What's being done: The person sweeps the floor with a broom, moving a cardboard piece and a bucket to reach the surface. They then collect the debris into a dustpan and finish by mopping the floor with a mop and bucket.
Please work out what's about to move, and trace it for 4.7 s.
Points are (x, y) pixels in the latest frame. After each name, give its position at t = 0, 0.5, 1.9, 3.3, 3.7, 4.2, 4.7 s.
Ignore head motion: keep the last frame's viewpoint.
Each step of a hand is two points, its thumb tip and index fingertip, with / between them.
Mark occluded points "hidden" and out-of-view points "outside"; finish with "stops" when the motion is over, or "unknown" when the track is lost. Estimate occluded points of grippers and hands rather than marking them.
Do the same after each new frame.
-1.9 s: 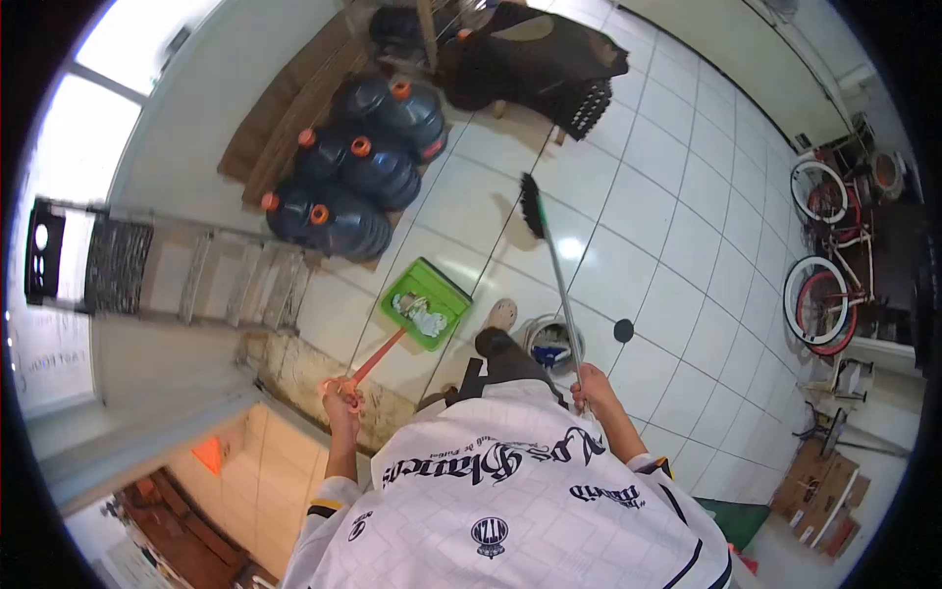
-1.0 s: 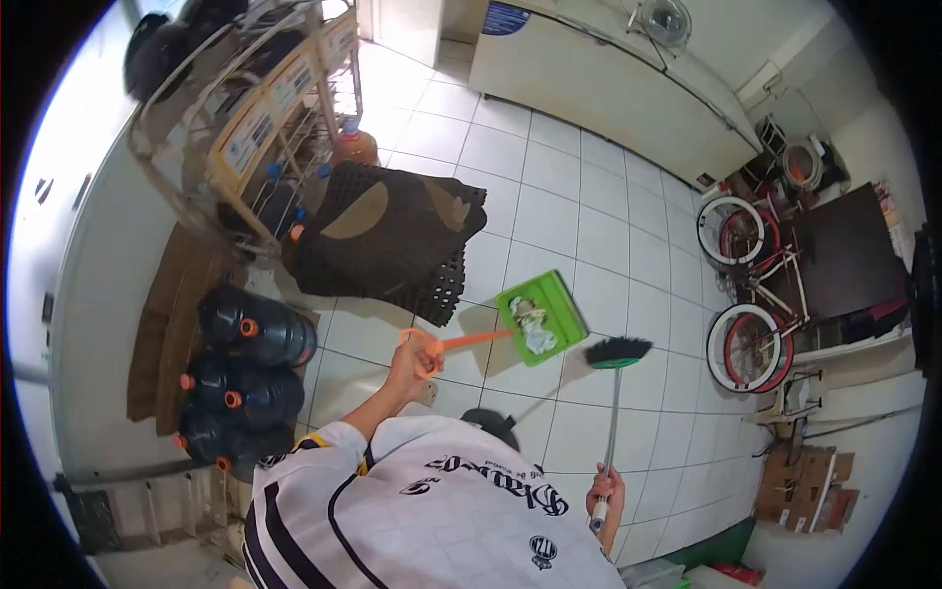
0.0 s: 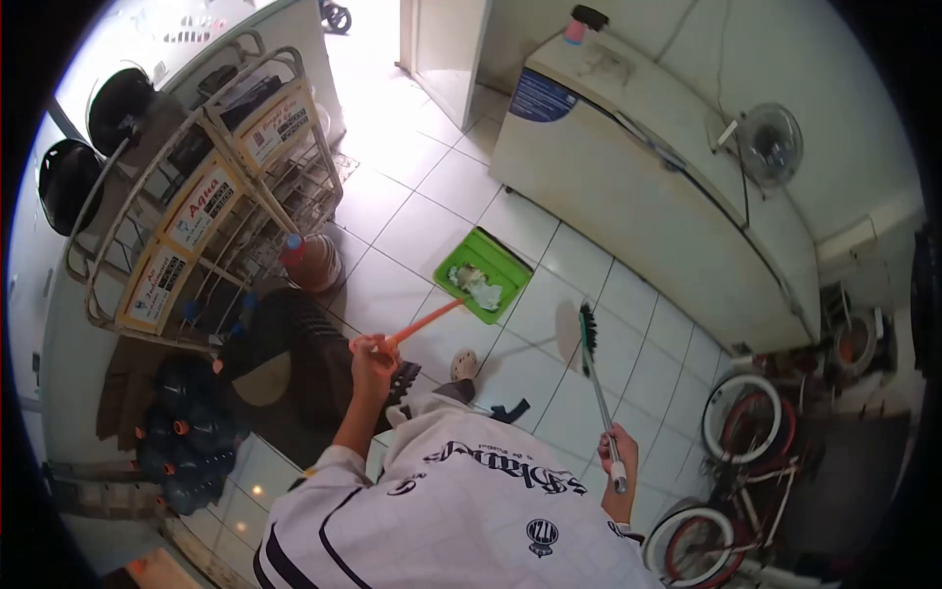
green dustpan with orange handle: (478, 280) (431, 132) (315, 87) (352, 104) hidden hidden hidden
broom with black bristles and silver handle: (598, 389) (552, 215) (347, 44) outside hidden hidden hidden
left hand: (374, 345)/(381, 340) (380, 116)/(384, 121) (289, 68)/(286, 69) outside outside (576, 177)/(523, 182) (615, 579)/(561, 562)
right hand: (611, 433)/(610, 429) (577, 174)/(569, 178) (336, 12)/(335, 12) (362, 82)/(364, 81) (368, 155)/(368, 153) (380, 311)/(380, 309) (352, 326)/(354, 322)

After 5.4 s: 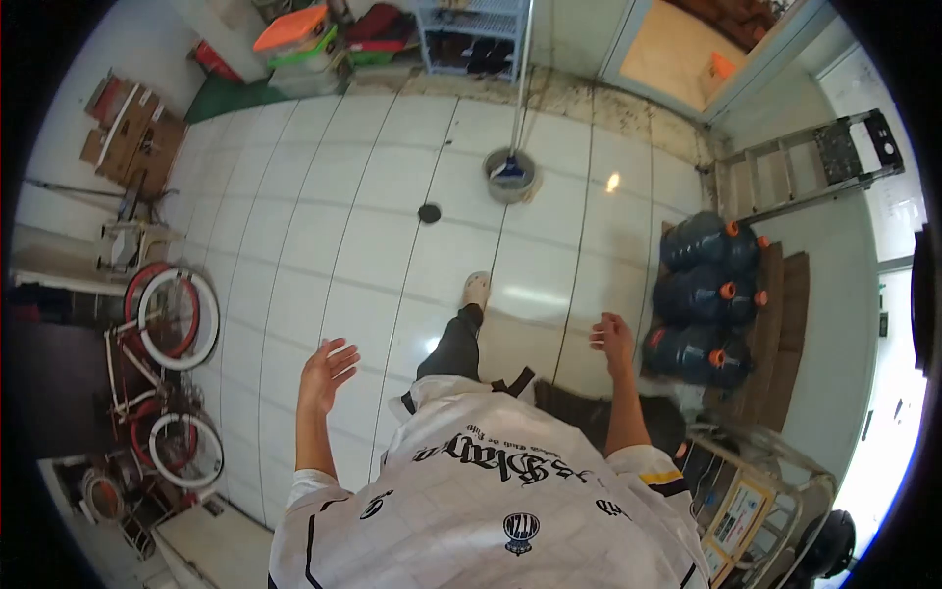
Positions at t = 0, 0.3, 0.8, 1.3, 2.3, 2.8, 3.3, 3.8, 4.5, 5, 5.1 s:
string mop with silver and blue handle: (523, 81) (523, 81) (523, 81) (523, 81) (523, 81) (523, 81) (523, 81) (523, 81) outside outside outside
glass door with white frame: (699, 47) (699, 47) (699, 47) (699, 47) (780, 79) (774, 81) (776, 54) outside (712, 3) (702, 13) (702, 13)
left hand: (323, 338)/(343, 339) (390, 132)/(398, 139) (538, 25)/(535, 30) (576, 25)/(573, 31) outside outside outside (599, 37)/(593, 40) outside outside outside
right hand: (605, 320)/(601, 318) (625, 252)/(621, 258) (663, 240)/(666, 243) outside (697, 0)/(700, 2) (703, 7)/(708, 10) outside outside outside outside outside

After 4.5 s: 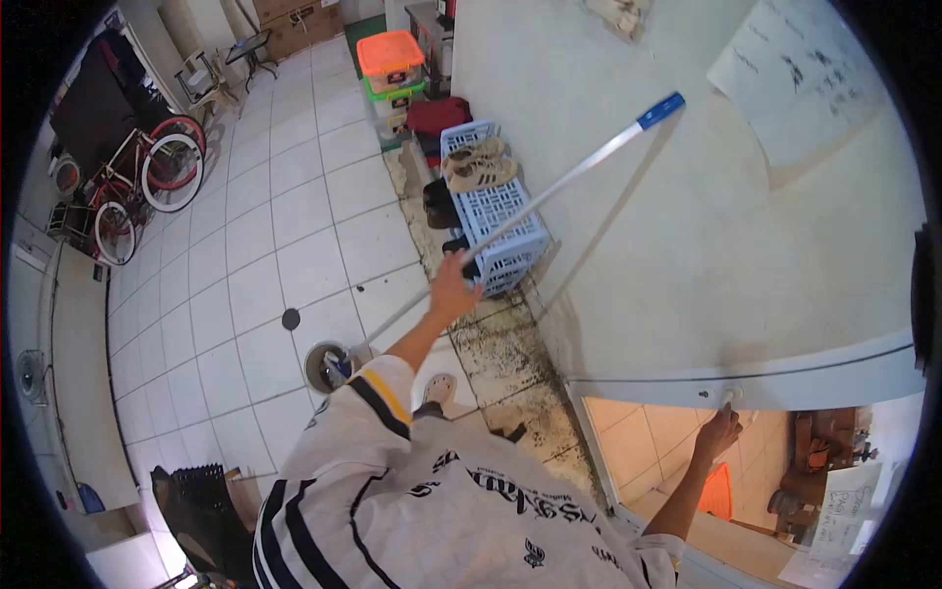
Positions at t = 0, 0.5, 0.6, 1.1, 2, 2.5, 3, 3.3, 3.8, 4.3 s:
string mop with silver and blue handle: (478, 247) (422, 266) (384, 256) (262, 339) (272, 420) (325, 441) (152, 375) (166, 420) (199, 433) (215, 431)
glass door with white frame: (743, 479) (712, 475) stops
left hand: (476, 283)/(457, 258) (380, 266)/(377, 273) (323, 280)/(323, 288) (233, 379)/(238, 392) (227, 434)/(229, 429) (272, 446)/(274, 446) (162, 417)/(158, 409) (194, 417)/(194, 406) (186, 414)/(180, 419) (192, 404)/(192, 418)
right hand: (720, 415)/(729, 405) (601, 370)/(620, 344) (486, 351)/(509, 300) (112, 412)/(138, 421) unknown

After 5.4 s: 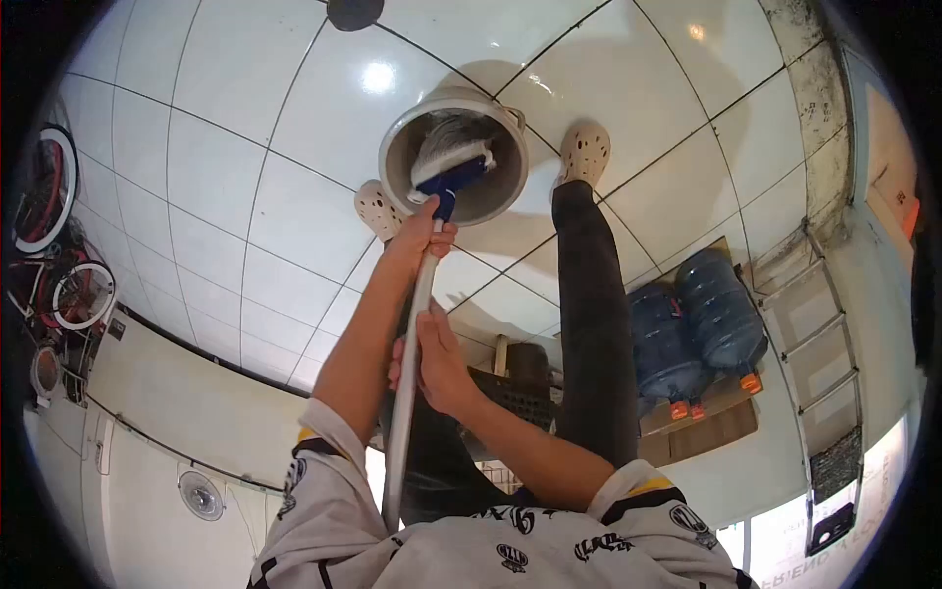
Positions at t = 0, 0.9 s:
string mop with silver and blue handle: (411, 353) (412, 399)
left hand: (438, 192)/(449, 217) (407, 332)/(461, 324)
right hand: (427, 303)/(419, 296) (494, 245)/(439, 254)

